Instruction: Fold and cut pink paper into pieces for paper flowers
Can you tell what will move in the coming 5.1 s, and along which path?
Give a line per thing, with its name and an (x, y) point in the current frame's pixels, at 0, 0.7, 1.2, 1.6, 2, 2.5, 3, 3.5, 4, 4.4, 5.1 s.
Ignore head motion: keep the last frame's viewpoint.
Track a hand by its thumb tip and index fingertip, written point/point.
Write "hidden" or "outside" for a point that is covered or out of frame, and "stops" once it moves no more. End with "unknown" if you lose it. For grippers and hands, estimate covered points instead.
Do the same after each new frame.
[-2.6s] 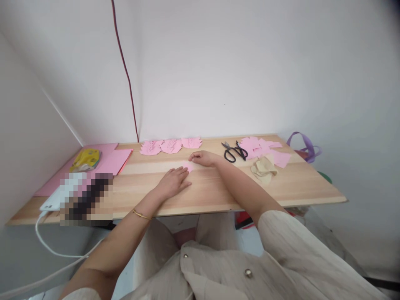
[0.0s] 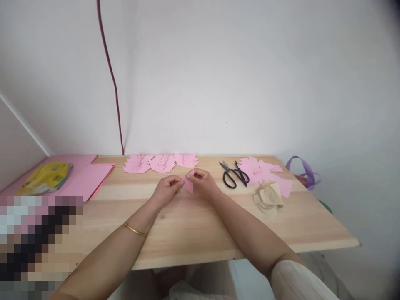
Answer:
small folded pink paper triangle: (188, 184) (181, 174) (179, 176) (182, 176) (181, 173) (186, 178) (185, 179) (185, 179) (186, 179) (183, 177) (184, 182)
left hand: (185, 182)/(183, 186) (183, 181)/(181, 179) (185, 183)/(184, 180) (183, 182)/(182, 180) (180, 178)/(179, 180) (182, 181)/(181, 184) (180, 178)/(179, 181) (180, 177)/(180, 181) (180, 179)/(179, 180) (179, 178)/(177, 178) (181, 184)/(186, 180)
right hand: (189, 176)/(189, 178) (188, 177)/(189, 176) (189, 176)/(189, 176) (188, 179)/(187, 177) (187, 179)/(187, 180) (192, 173)/(190, 179) (189, 175)/(189, 181) (188, 177)/(190, 180) (188, 177)/(190, 180) (193, 172)/(193, 176) (189, 181)/(189, 167)

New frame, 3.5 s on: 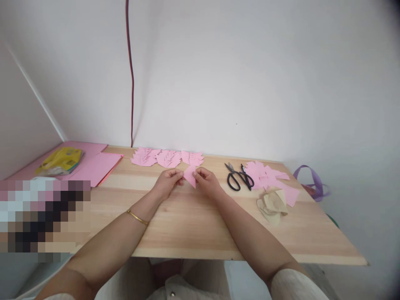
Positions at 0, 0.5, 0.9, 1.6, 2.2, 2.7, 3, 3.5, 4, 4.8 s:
left hand: (185, 174)/(184, 177) (185, 175)/(184, 176) (184, 174)/(182, 174) (186, 180)/(191, 177) (190, 180)/(189, 178) (189, 179)/(187, 180) (187, 175)/(184, 177) (184, 173)/(180, 177) (185, 173)/(182, 175) (182, 172)/(181, 169)
right hand: (193, 174)/(194, 177) (193, 174)/(194, 177) (198, 170)/(198, 173) (194, 178)/(195, 165) (193, 176)/(193, 175) (193, 175)/(194, 177) (194, 174)/(195, 176) (191, 177)/(192, 177) (188, 183)/(184, 179) (189, 183)/(185, 179)

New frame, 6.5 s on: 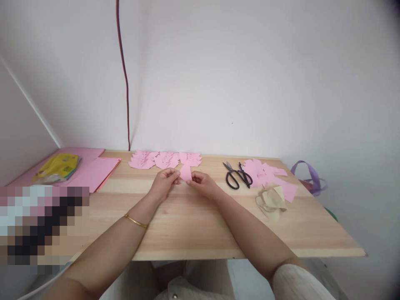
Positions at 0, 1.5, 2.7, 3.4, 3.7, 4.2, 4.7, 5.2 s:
small folded pink paper triangle: (186, 173) (192, 181) (188, 174) stops
left hand: (181, 173)/(179, 176) (184, 184)/(183, 186) (189, 182)/(190, 180) (188, 181)/(187, 180) (186, 177)/(182, 178) (181, 173)/(178, 175) (177, 169)/(174, 175) (187, 178)/(184, 180)
right hand: (188, 182)/(188, 181) (197, 169)/(198, 174) (189, 180)/(190, 178) (192, 177)/(191, 175) (190, 178)/(188, 177) (188, 181)/(185, 180) (187, 181)/(185, 181) (189, 179)/(188, 178)

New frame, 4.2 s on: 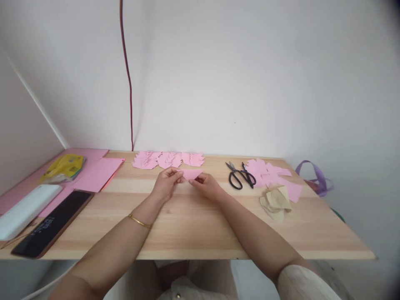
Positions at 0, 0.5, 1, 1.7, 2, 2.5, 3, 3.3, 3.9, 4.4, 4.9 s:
left hand: (184, 173)/(181, 175) (180, 169)/(177, 175) (189, 178)/(186, 180) (188, 176)/(186, 177) (184, 172)/(185, 175) (188, 177)/(188, 173) (186, 177)/(185, 174) (185, 176)/(183, 173) (189, 177)/(191, 174) (188, 177)/(188, 174) (185, 174)/(184, 170)
right hand: (190, 181)/(187, 180) (190, 181)/(188, 181) (192, 179)/(191, 178) (197, 172)/(198, 173) (199, 171)/(199, 172) (196, 175)/(196, 172) (196, 175)/(194, 173) (193, 178)/(193, 178) (193, 176)/(191, 174) (189, 181)/(187, 185) (198, 178)/(194, 171)

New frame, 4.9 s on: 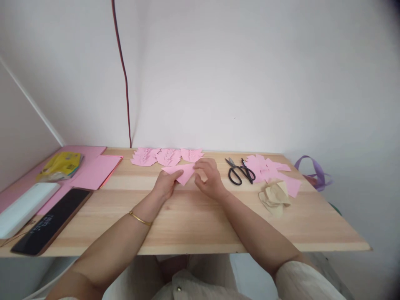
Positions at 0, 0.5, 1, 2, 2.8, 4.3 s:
left hand: (184, 171)/(183, 166) (185, 171)/(184, 166) (187, 172)/(189, 170) (189, 175)/(192, 174) (189, 175)/(193, 173) (192, 179)/(189, 180)
right hand: (197, 174)/(194, 167) (188, 181)/(186, 180) (190, 176)/(191, 176) (191, 174)/(193, 177) (190, 174)/(194, 178) (194, 173)/(195, 176)

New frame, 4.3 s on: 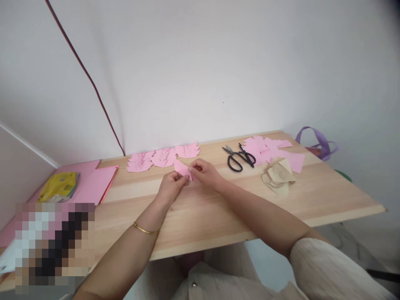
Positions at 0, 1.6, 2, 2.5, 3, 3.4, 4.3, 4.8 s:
small folded pink paper triangle: (182, 169) (186, 177) (195, 184) (194, 181) (196, 178) (193, 178) (196, 176) (192, 178)
left hand: (190, 177)/(188, 178) (175, 168)/(176, 170) (192, 185)/(196, 186) (193, 188)/(199, 185) (193, 188)/(196, 189) (192, 188)/(195, 190) (193, 188)/(196, 190) (191, 189)/(192, 193)
right hand: (191, 170)/(192, 173) (193, 174)/(194, 176) (193, 177)/(194, 179) (192, 177)/(193, 177) (197, 171)/(195, 170) (196, 180)/(199, 179) (202, 178)/(204, 177) (197, 182)/(199, 180)

